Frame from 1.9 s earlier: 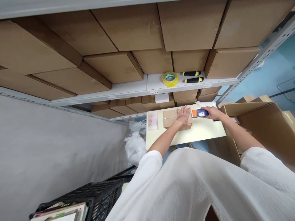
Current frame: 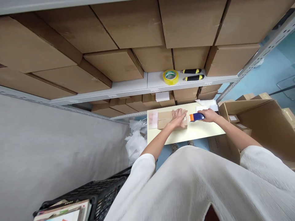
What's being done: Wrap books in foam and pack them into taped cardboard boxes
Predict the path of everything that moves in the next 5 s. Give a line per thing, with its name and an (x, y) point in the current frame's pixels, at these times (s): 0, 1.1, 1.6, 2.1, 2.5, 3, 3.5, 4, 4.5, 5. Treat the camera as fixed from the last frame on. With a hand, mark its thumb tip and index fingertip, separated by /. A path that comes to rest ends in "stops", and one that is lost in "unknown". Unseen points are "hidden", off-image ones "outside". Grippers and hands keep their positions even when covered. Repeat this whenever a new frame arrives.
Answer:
small brown cardboard box: (172, 120) (174, 121) (174, 120) (174, 121) (174, 122) (174, 121) (176, 120) (179, 118) (180, 120) (178, 112)
orange and blue tape dispenser: (197, 117) (193, 116) (196, 101) (157, 85) (151, 81) stops
left hand: (184, 128)/(187, 112) (187, 129)/(188, 111) (180, 126)/(177, 112) (168, 124)/(166, 115) (166, 126)/(166, 117) (167, 123)/(165, 114) (166, 120)/(164, 115) (169, 124)/(165, 118) (170, 117)/(164, 112) unknown
right hand: (199, 120)/(198, 114) (196, 118)/(194, 115) (197, 101)/(196, 100) (163, 87)/(158, 80) (156, 84)/(151, 78) (170, 102)/(166, 93) (187, 119)/(187, 113) (192, 121)/(192, 117) (188, 113)/(190, 110) (193, 108)/(192, 108)

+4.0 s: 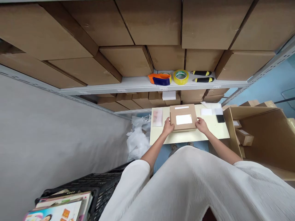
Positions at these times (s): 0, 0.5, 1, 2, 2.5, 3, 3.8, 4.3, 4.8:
pink book wrapped in white foam: (157, 117) (157, 117) (157, 117) (157, 117) (157, 117) (157, 117) (158, 117) (158, 118) (167, 115)
left hand: (173, 124)/(169, 117) (175, 116)/(169, 111) unknown
right hand: (196, 122)/(196, 118) (193, 114)/(195, 111) (198, 110)/(197, 109) (194, 118)/(191, 114) (193, 127)/(188, 111) stops

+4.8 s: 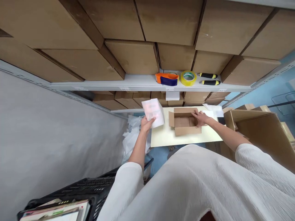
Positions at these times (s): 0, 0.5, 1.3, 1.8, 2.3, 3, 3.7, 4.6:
pink book wrapped in white foam: (170, 115) (185, 112) (189, 123) (189, 123) (189, 123) (189, 123) hidden hidden
right hand: (195, 129)/(190, 112) (194, 127)/(192, 109) (195, 125)/(193, 110) (205, 111)/(204, 110) (195, 117)/(196, 108) (198, 116)/(198, 115) (195, 119)/(196, 114) (171, 88)/(170, 82)

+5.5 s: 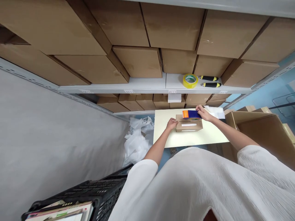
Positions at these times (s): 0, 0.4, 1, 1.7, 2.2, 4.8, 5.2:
left hand: (179, 122)/(175, 121) (177, 121)/(174, 120) (184, 120)/(181, 118) (180, 119)/(177, 114) (176, 118)/(172, 114) (177, 122)/(175, 117) (183, 131)/(182, 114)
right hand: (197, 113)/(196, 110) (198, 116)/(198, 114) (199, 116)/(198, 115) (193, 125)/(191, 118) (193, 124)/(192, 118) (195, 122)/(195, 117) (195, 122)/(194, 117)

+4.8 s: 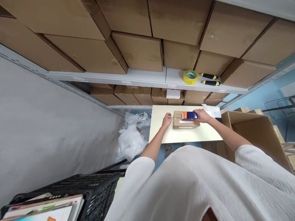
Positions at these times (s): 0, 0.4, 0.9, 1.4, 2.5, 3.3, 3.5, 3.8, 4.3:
small brown cardboard box: (186, 120) (186, 120) (186, 120) (186, 119) (185, 119) (176, 120) stops
orange and blue tape dispenser: (190, 115) (190, 116) (197, 116) (206, 117) (204, 119) (201, 118) (201, 119) (196, 118) (192, 117)
left hand: (174, 118)/(173, 113) (180, 127)/(179, 111) (179, 127)/(178, 112) (179, 127)/(177, 112) (188, 129)/(189, 113) unknown
right hand: (192, 119)/(193, 114) (193, 119)/(192, 114) (199, 119)/(198, 114) (208, 120)/(207, 114) (206, 121)/(205, 116) (202, 121)/(201, 116) (203, 122)/(202, 116) (198, 121)/(197, 117) (193, 120)/(193, 117)

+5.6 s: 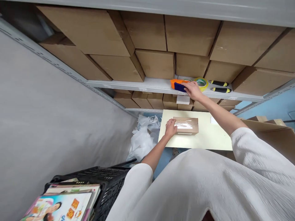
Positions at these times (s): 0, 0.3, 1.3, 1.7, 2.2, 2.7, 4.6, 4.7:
left hand: (176, 126)/(176, 120) (175, 126)/(177, 122) (181, 126)/(179, 118) (186, 126)/(184, 119) (190, 126)/(191, 119) (212, 127)/(214, 123) (214, 121)/(210, 117) (213, 121)/(211, 118)
right hand: (184, 90)/(180, 83) (183, 88)/(179, 81) (194, 124)/(197, 118) (199, 124)/(201, 118) (207, 123)/(207, 119) (221, 126)/(219, 124) (225, 119)/(222, 119) (223, 117)/(221, 119)

